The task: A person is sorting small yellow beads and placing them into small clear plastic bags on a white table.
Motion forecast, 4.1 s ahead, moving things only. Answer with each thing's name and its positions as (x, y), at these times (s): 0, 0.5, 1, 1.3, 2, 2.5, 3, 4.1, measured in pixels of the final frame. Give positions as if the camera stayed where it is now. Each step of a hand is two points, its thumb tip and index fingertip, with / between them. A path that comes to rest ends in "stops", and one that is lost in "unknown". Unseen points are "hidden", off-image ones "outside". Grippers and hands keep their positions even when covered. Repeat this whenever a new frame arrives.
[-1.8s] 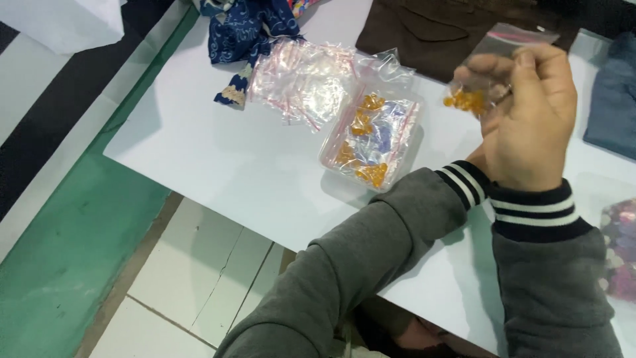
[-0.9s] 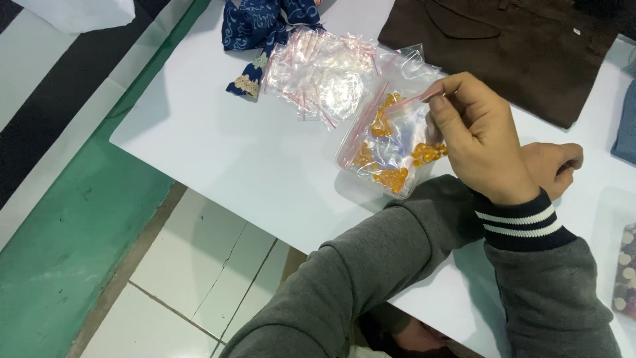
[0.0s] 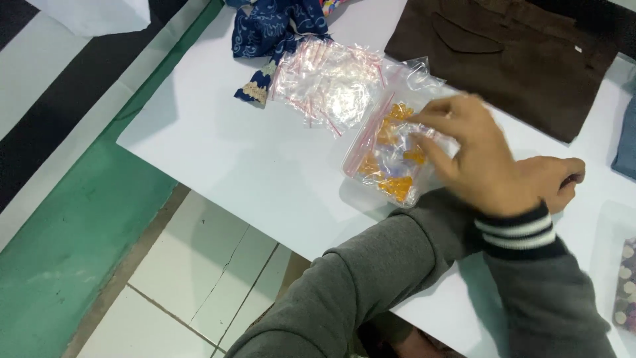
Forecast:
small clear zip bag of yellow beads: (401, 145) (430, 153) stops
left hand: (555, 178)/(562, 172) (583, 204)/(589, 200) (595, 227)/(604, 226) (586, 231)/(594, 228) (581, 270)/(595, 269) outside outside outside
right hand: (413, 137)/(408, 120) (506, 197)/(518, 174) (572, 249)/(585, 226) (564, 260)/(585, 232) outside/(556, 322) outside outside outside

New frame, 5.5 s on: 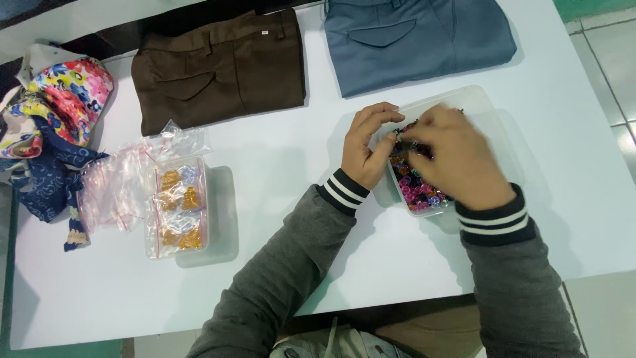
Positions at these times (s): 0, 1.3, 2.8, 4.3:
left hand: (390, 131)/(403, 118) (378, 120)/(391, 121) (284, 160)/(283, 154) (298, 348)/(285, 301)
right hand: (410, 154)/(408, 139) (399, 167)/(393, 155) (291, 166)/(286, 158) (342, 339)/(354, 303)

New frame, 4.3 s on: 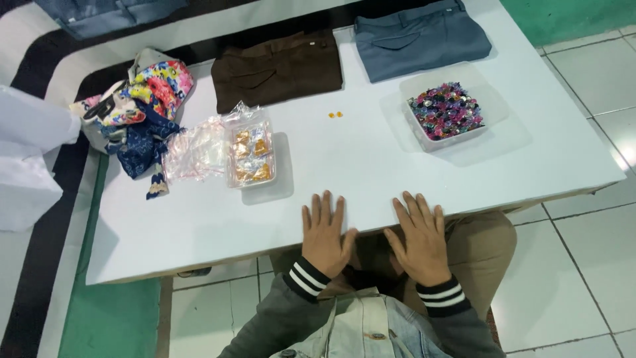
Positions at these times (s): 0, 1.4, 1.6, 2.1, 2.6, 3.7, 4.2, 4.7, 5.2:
left hand: (355, 228)/(341, 199) (414, 90)/(431, 81) (405, 90)/(422, 79) (402, 93)/(417, 83) (407, 92)/(418, 81) (411, 90)/(419, 82) (418, 81)/(423, 77) (421, 90)/(424, 85) (419, 90)/(424, 83)
right hand: (386, 230)/(394, 201) (479, 140)/(480, 130) (447, 98)/(447, 92) (448, 97)/(446, 92) (437, 86)/(436, 81) (444, 95)/(438, 91) (431, 91)/(425, 82) (445, 101)/(437, 88) (436, 99)/(432, 89)

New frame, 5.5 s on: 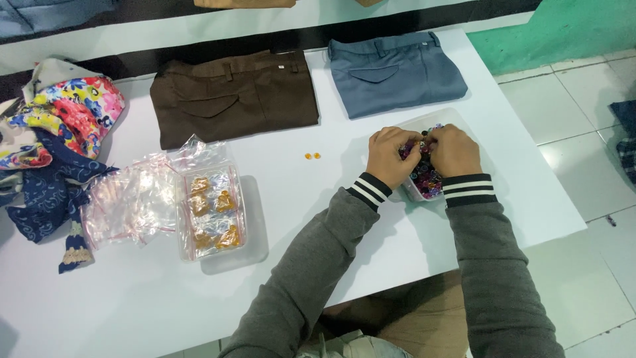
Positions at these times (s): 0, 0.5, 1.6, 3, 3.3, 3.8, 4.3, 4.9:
left hand: (417, 146)/(422, 138) (416, 144)/(422, 134) (414, 143)/(418, 138) (307, 175)/(306, 168) (311, 172)/(310, 162) (318, 174)/(311, 154) (313, 189)/(303, 167) (344, 235)/(338, 218)
right hand: (438, 146)/(430, 141) (442, 126)/(435, 122) (431, 169)/(430, 165) (324, 165)/(320, 155) (319, 168)/(318, 154) (332, 168)/(329, 151) (351, 177)/(349, 163) (373, 231)/(371, 214)

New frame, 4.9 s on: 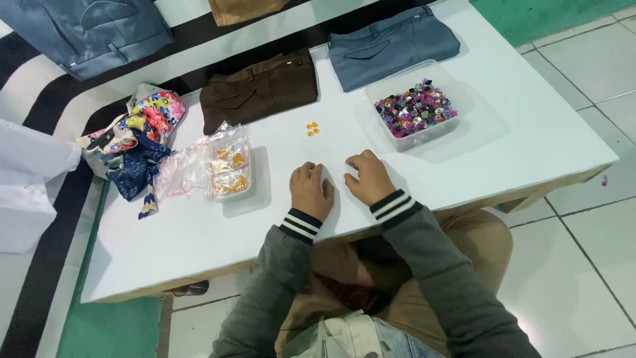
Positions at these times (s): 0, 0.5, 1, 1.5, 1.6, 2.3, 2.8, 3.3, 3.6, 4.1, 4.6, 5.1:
left hand: (326, 181)/(321, 167) (331, 202)/(324, 187) (329, 201)/(322, 185) (338, 188)/(335, 175) (346, 172)/(344, 160) (395, 101)/(394, 100) (365, 91)/(368, 85) stops
right hand: (348, 174)/(350, 162) (355, 190)/(353, 182) (367, 168)/(365, 157) (397, 121)/(396, 116) (398, 127)/(399, 116) (402, 106)/(395, 95) (377, 95)/(371, 89) (410, 92)/(403, 89) (391, 88)/(393, 83) (398, 100)/(400, 96) (402, 102)/(399, 97) (396, 98)/(392, 93)

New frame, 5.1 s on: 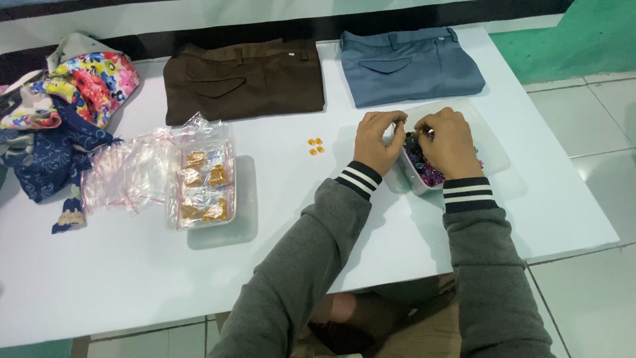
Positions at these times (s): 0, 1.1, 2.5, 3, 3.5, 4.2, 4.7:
small yellow bead: hidden (335, 149) (324, 159) stops
left hand: (399, 124)/(407, 116) (308, 171)/(307, 165) (339, 187)/(349, 181) (409, 137)/(422, 128) (423, 134)/(424, 137) (427, 121)/(428, 123) (424, 124)/(430, 121)
right hand: (425, 136)/(420, 128) (331, 159)/(327, 150) (370, 168)/(368, 160) (441, 153)/(445, 143) (466, 137)/(454, 128) (453, 149)/(444, 140) (444, 151)/(437, 138)

